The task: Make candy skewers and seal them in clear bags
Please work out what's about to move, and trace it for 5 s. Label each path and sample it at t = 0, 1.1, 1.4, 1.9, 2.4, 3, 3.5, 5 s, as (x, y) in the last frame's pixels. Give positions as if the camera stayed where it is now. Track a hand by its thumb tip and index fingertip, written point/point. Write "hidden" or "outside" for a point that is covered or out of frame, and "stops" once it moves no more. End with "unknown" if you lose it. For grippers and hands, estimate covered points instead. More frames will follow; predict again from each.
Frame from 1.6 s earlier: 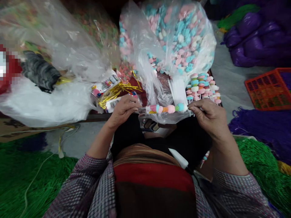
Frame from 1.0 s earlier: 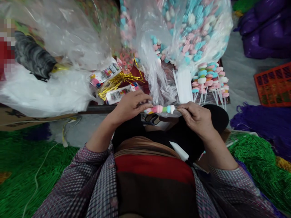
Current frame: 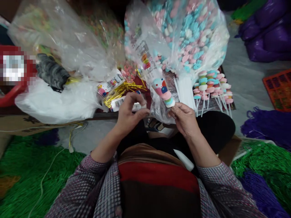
pastel candy skewer: (165, 96) (155, 102) (150, 104) (150, 107) (154, 102) (144, 97) (160, 88) (147, 91)
clear printed candy bag: (150, 68) (137, 77) (123, 76) (127, 84) (141, 87) (137, 91) (157, 81) (146, 88)
left hand: (147, 111)/(147, 97) (169, 100)/(172, 99) (127, 71)/(146, 71) (147, 85)/(160, 88) (169, 106)/(166, 101) (143, 76)/(146, 89) (164, 106)/(163, 106) (163, 105)/(165, 107)
right hand: (171, 106)/(169, 107) (162, 113)/(159, 115) (162, 114)/(161, 115) (161, 114)/(158, 122) (163, 111)/(160, 114) (159, 113)/(155, 110) (165, 108)/(163, 112) (177, 103)/(173, 106)

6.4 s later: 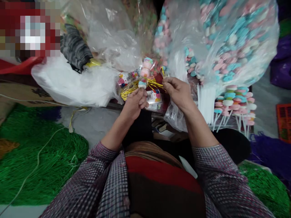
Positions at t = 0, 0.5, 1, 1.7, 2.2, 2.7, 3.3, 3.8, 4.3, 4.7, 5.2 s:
pastel candy skewer: (145, 75) (139, 75) (142, 77) (162, 79) (183, 92) (172, 79) (172, 79) (189, 88) (174, 91) (192, 112) (277, 163)
clear printed candy bag: (145, 71) (140, 71) (143, 74) (164, 76) (186, 90) (174, 76) (174, 76) (191, 83) (177, 85) (192, 111) hidden
gold twist tie: hidden (162, 74) (164, 79) (160, 93) (165, 107) (165, 94) (166, 95) (167, 99) (168, 105) (233, 138) (278, 162)
left hand: (146, 84)/(146, 96) (140, 84)/(141, 94) (144, 84)/(145, 94) (159, 84)/(156, 97) (165, 101)/(162, 113) (164, 87)/(163, 101) (166, 97)/(165, 100) (173, 82)/(178, 109) (160, 74)/(175, 99) (181, 121)/(178, 120) (150, 91)/(148, 91)
right hand: (161, 82)/(160, 84) (159, 82)/(157, 85) (166, 75)/(167, 83) (161, 94)/(160, 98) (167, 106)/(165, 102) (166, 92)/(164, 99) (170, 95)/(168, 99) (189, 89)/(181, 92) (178, 103)/(172, 103) (207, 103)/(198, 105) (279, 162)/(277, 164)

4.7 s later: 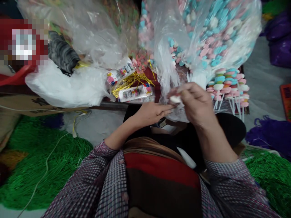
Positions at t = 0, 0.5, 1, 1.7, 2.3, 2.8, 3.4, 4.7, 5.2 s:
pastel candy skewer: (176, 99) (279, 142) hidden hidden hidden hidden hidden hidden hidden
gold twist tie: (225, 121) (279, 141) hidden hidden hidden hidden hidden hidden hidden
clear printed candy bag: (135, 93) (139, 92) (148, 85) (163, 95) (178, 95) (174, 92) (164, 85) (172, 101) (173, 105)
pastel candy skewer: (220, 80) (220, 80) (220, 80) (220, 80) (220, 80) (220, 80) (219, 84) (197, 107) (197, 106)
left hand: (171, 111)/(170, 110) (141, 87)/(139, 87) (146, 82)/(147, 82) (161, 96)/(153, 101) (163, 96)/(156, 100) (160, 89)/(151, 100) (149, 88)/(149, 92) (151, 103)/(158, 102) (154, 107)/(160, 106)
right hand: (186, 87)/(182, 91) (280, 141)/(279, 144) (255, 102)/(245, 98) (166, 92)/(169, 94) (179, 87)/(178, 103) (216, 87)/(216, 88) (218, 95)/(214, 96) (218, 109)/(212, 109) (219, 109)/(215, 110)

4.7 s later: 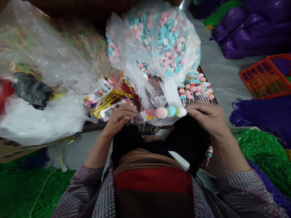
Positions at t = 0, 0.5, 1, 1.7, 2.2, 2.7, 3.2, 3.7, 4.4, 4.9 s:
clear printed candy bag: (140, 116) (142, 119) (141, 116) (143, 115) (134, 102) (128, 102) (133, 97) (129, 94) (120, 101) (129, 97)
pastel candy skewer: (171, 112) (171, 110) (169, 109) (161, 115) (156, 108) (152, 109) (152, 111) (145, 114) (139, 117) (139, 108)
left hand: (130, 119)/(137, 116) (134, 121)/(140, 118) (132, 119)/(137, 117) (139, 112)/(140, 112) (137, 105)/(150, 100) (147, 104)/(147, 103) (147, 112)/(149, 95) (146, 107)/(152, 112) (130, 105)/(138, 106) (146, 105)/(145, 103)
right hand: (186, 110)/(183, 111) (187, 110)/(186, 110) (187, 109)/(185, 110) (177, 115)/(175, 115) (169, 115)/(166, 115) (163, 117)/(160, 117) (162, 119)/(158, 123) (153, 122)/(152, 125) (150, 124)/(149, 124) (151, 118)/(149, 119)

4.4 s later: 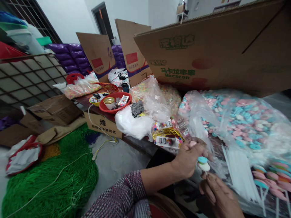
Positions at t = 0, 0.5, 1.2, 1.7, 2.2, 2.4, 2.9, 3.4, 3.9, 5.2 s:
pastel candy skewer: (200, 157) (200, 152) (198, 149) (198, 149) (196, 151) (196, 151) (200, 152) (199, 149) (195, 150) (196, 149)
left hand: (208, 144)/(204, 149) (215, 152)/(208, 151) (192, 130)/(191, 135) (203, 139)/(200, 137) (195, 133)/(196, 136) (193, 134)/(197, 141) (212, 146)/(208, 154) (191, 128)/(197, 128) (196, 131)/(198, 135) (196, 134)/(197, 137)
right hand: (204, 173)/(199, 175) (207, 169)/(201, 170) (214, 168)/(207, 174) (207, 166)/(206, 170) (209, 169)/(206, 168) (210, 169)/(203, 170) (207, 167)/(198, 167) (212, 169)/(208, 166) (209, 166)/(202, 172) (206, 166)/(200, 161)

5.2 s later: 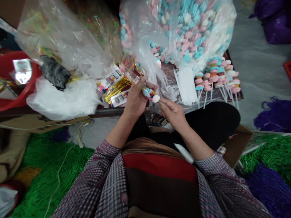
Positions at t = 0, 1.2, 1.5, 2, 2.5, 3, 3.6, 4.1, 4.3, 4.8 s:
clear printed candy bag: (139, 80) (151, 75) (154, 76) (161, 80) (168, 79) (169, 79) (164, 81) (165, 83) (165, 85) (159, 78)
pastel candy skewer: (147, 92) (153, 86) (155, 86) (159, 86) (163, 85) (164, 86) (161, 86) (162, 88) (163, 89) (158, 81)
left hand: (140, 75)/(143, 77) (158, 91)/(162, 92) (161, 92)/(159, 100) (163, 98)/(161, 96) unknown
right hand: (159, 103)/(155, 101) (163, 91)/(160, 93) (159, 92)/(159, 96) (163, 94)/(162, 97) (162, 98)/(161, 100) (163, 98)/(163, 101) (161, 98)/(159, 96) (162, 97)/(159, 97) (161, 97)/(160, 98) (158, 100)/(156, 101)

